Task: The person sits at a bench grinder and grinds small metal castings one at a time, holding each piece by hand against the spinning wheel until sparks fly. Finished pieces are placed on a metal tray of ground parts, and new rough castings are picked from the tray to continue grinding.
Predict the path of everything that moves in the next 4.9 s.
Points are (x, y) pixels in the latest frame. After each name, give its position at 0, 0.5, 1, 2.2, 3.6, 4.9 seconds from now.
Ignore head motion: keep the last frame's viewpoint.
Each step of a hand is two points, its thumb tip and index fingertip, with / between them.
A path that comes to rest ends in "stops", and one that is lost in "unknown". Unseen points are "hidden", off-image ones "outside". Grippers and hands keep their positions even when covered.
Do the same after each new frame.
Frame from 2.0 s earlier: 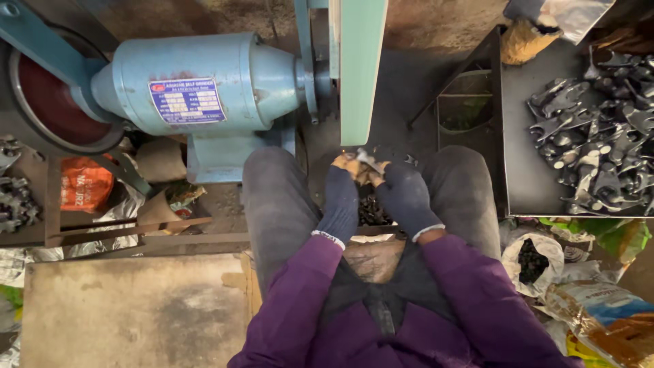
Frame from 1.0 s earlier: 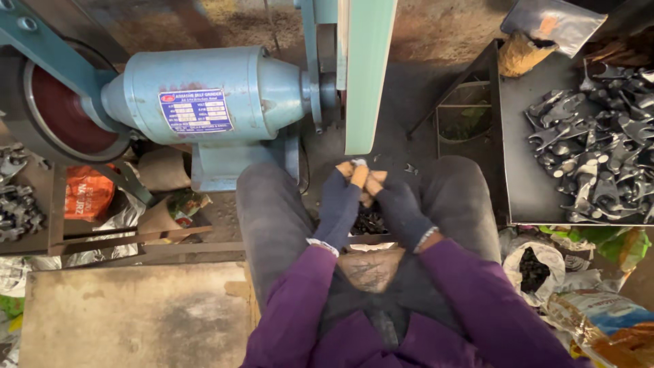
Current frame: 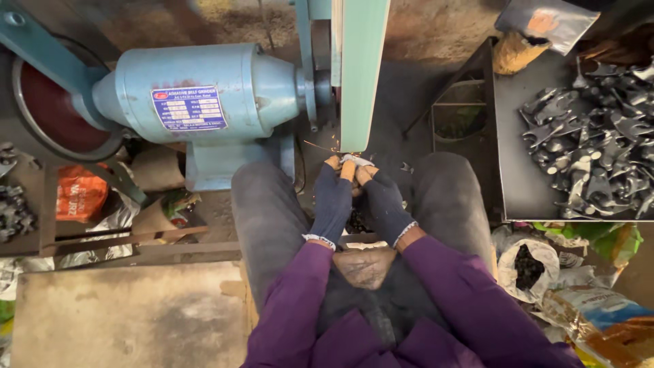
small forked metal casting: (356, 160) (338, 158) (340, 162) (352, 175) (356, 165) hidden
small forked metal casting: (549, 105) (549, 105) (549, 105) (549, 105) (549, 105) (505, 106)
left hand: (350, 165)/(351, 161) (329, 159)/(331, 157) (328, 168)/(335, 166) (356, 187)/(355, 187) (354, 169)/(356, 164) (380, 191)/(376, 188)
right hand: (360, 169)/(352, 171) (343, 164)/(347, 164) (343, 167)/(342, 164) (351, 212)/(349, 172) (364, 170)/(361, 165) (500, 108)/(518, 96)

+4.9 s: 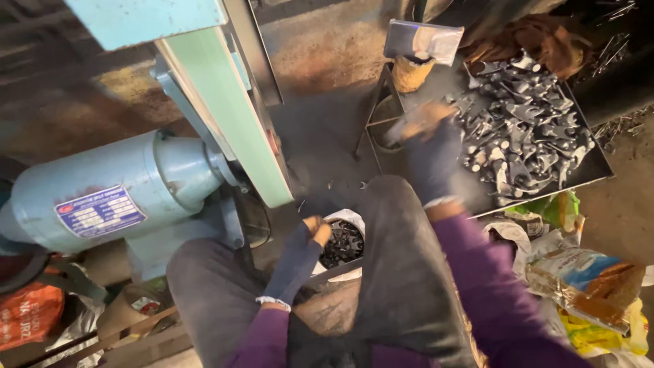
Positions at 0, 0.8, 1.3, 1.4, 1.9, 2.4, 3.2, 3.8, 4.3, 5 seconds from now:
small forked metal casting: (407, 127) (302, 206) (311, 186) (309, 196) (288, 208) (288, 217) (292, 212) (291, 215) (287, 207) (307, 205)
left hand: (327, 229)/(325, 226) (292, 212)/(298, 207) (315, 205)/(314, 206) (302, 211)/(297, 207) (276, 213)/(276, 206) (277, 223)/(288, 217) (294, 216)/(300, 214) (293, 219)/(295, 211) (284, 207)/(287, 208) (297, 211)/(299, 206)
right hand: (404, 128)/(416, 115) (306, 215)/(301, 223) (313, 184)/(311, 168) (317, 203)/(316, 192) (290, 214)/(297, 213) (293, 221)/(298, 212) (303, 222)/(299, 230) (303, 225)/(299, 231) (290, 230)/(286, 233) (322, 196)/(319, 197)

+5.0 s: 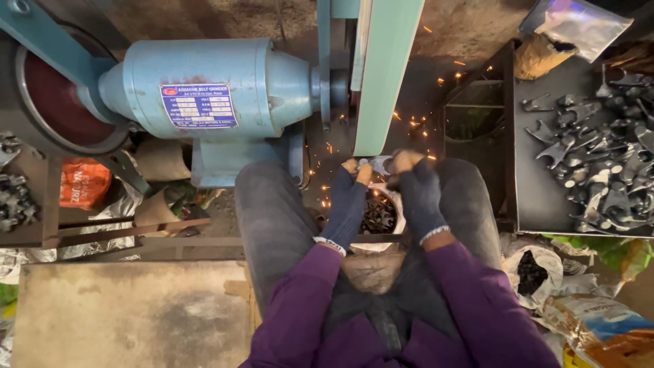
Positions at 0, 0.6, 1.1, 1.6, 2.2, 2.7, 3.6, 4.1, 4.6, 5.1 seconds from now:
small forked metal casting: (376, 164) (354, 162) (369, 169) (364, 160) (348, 164) (370, 177) (366, 181) (364, 180) (360, 170) (367, 164)
left hand: (366, 166)/(368, 162) (343, 165)/(345, 163) (357, 176)/(355, 165) (352, 162)/(353, 163) (336, 166)/(343, 162) (370, 196)/(370, 199) (357, 181)/(361, 186) (355, 175)/(374, 186) (351, 165)/(367, 167) (363, 170)/(364, 168)
right hand: (397, 159)/(391, 159) (356, 171)/(357, 164) (370, 180)/(366, 179) (364, 167)/(364, 166) (349, 170)/(348, 168) (363, 209)/(360, 177) (357, 214)/(369, 174) (357, 198)/(350, 174) (358, 166)/(356, 166) (374, 173)/(371, 167)

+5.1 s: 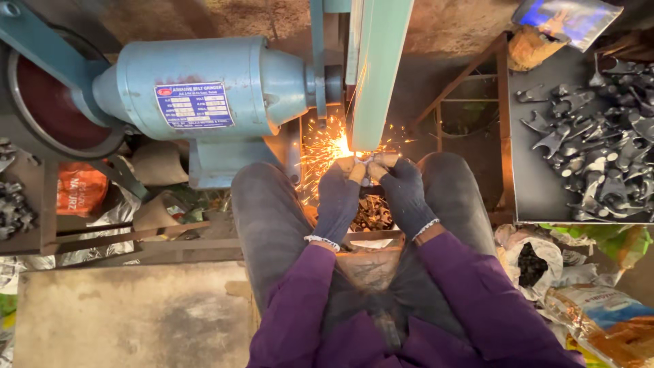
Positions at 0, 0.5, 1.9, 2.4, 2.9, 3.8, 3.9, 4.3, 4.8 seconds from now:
small forked metal casting: hidden hidden (484, 102) (352, 180) (371, 166) (361, 155) (361, 154) (345, 159) (364, 182)
left hand: (361, 166)/(362, 164) (370, 194)/(360, 183) (391, 189)/(387, 195) (339, 170)/(348, 175) (357, 166)/(358, 161) (351, 162)/(353, 156) (351, 157)/(353, 153) (336, 161)/(335, 155) (354, 177)/(349, 167)
right hand: (373, 169)/(369, 163) (406, 164)/(409, 153) (484, 126)/(485, 105) (358, 188)/(361, 185) (373, 172)/(364, 174) (366, 168)/(362, 173) (365, 164)/(366, 164) (347, 164)/(351, 164) (370, 187)/(369, 190)

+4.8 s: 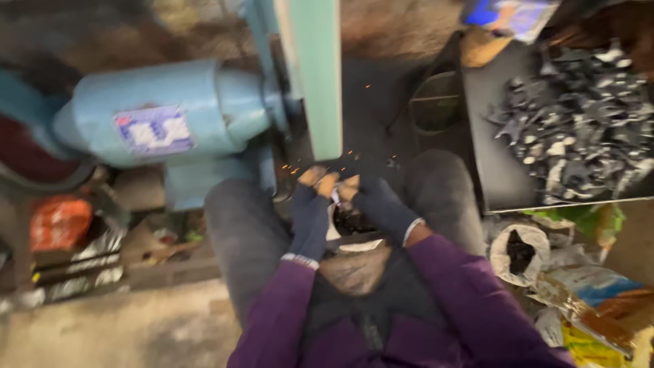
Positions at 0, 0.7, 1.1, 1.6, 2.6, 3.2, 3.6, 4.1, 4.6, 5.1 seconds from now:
small forked metal casting: (336, 188) (320, 165) (341, 165) (326, 164) (334, 182) (331, 178) (334, 177) (333, 170) (334, 169) hidden
small forked metal casting: (509, 128) (509, 128) (509, 128) (509, 128) (509, 128) (509, 128) (509, 128) (509, 128) (506, 113) (504, 100)
left hand: (327, 184)/(322, 174) (322, 165)/(327, 167) (339, 168)/(342, 171) (314, 166)/(316, 163) (326, 183)/(335, 187) (332, 188)/(333, 193) (325, 179)/(342, 182) (325, 173)/(339, 174) (328, 174)/(328, 171) (365, 201)/(357, 188)
right hand: (341, 193)/(342, 196) (323, 200)/(322, 196) (359, 155)/(356, 152) (328, 172)/(328, 171) (331, 205)/(321, 175) (329, 213)/(323, 174) (328, 181)/(313, 174) (329, 182)/(323, 168) (341, 175)/(339, 168) (494, 112)/(491, 91)

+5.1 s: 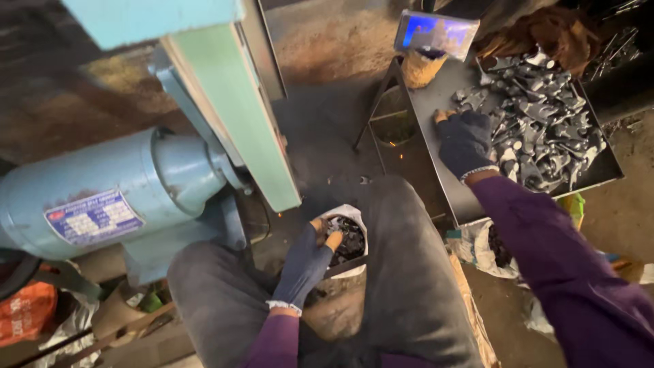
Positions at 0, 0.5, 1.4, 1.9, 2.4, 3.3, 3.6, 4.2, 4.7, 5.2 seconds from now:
small forked metal casting: (450, 116) (335, 197) (308, 190) (289, 211) (284, 216) (293, 213) (291, 209) (305, 213) (295, 209) (271, 214)
left hand: (337, 236)/(327, 223) (307, 222)/(320, 222) (319, 205)/(321, 207) (284, 212)/(288, 206) (275, 223)/(284, 221) (298, 209)/(303, 212) (292, 210)/(294, 208) (301, 217)/(301, 209) (290, 209)/(294, 206) (269, 219)/(269, 214)
right hand: (443, 128)/(437, 109) (343, 193)/(348, 185) (317, 179)/(315, 162) (301, 215)/(304, 214) (291, 218)/(294, 215) (309, 219)/(301, 222) (305, 216)/(300, 215) (314, 219)/(311, 221) (305, 208)/(307, 205) (283, 216)/(287, 216)

